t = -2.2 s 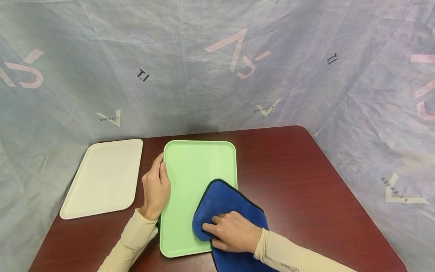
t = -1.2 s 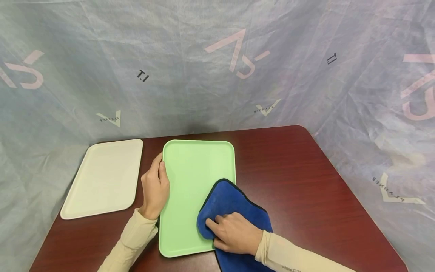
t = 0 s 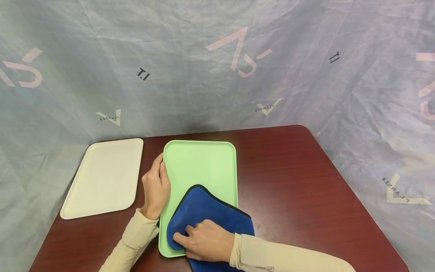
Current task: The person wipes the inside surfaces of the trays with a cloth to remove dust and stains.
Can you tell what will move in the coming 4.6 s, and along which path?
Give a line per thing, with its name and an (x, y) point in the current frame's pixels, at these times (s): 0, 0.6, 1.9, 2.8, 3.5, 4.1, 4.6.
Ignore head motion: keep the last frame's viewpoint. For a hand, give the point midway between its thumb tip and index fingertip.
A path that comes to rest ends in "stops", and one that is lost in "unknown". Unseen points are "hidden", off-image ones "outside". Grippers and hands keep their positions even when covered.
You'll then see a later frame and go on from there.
green plastic tray: (199, 195) (200, 197) (198, 197) (195, 188) (189, 181) stops
blue cleaning cloth: (211, 230) (206, 231) (230, 231) (240, 227) (253, 228) stops
left hand: (164, 158) (164, 159) (159, 159) (168, 155) (161, 156) (149, 152) (88, 168)
right hand: (184, 245) (179, 248) (204, 247) (215, 227) (229, 203) (240, 194) (238, 195)

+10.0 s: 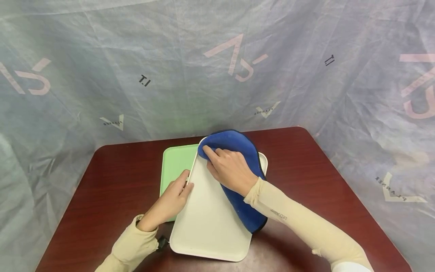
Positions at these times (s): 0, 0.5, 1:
blue cleaning cloth: hidden (240, 177) (249, 184)

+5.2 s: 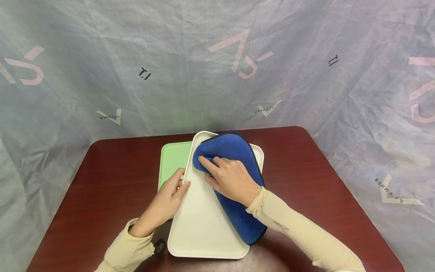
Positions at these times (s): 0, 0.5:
white plastic tray: (217, 194) (208, 190)
blue cleaning cloth: (235, 184) (242, 189)
right hand: (202, 166) (217, 166)

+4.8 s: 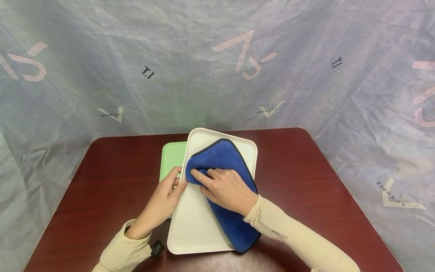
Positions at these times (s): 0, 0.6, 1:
blue cleaning cloth: (228, 190) (239, 197) (245, 201)
right hand: (197, 179) (213, 180) (221, 178)

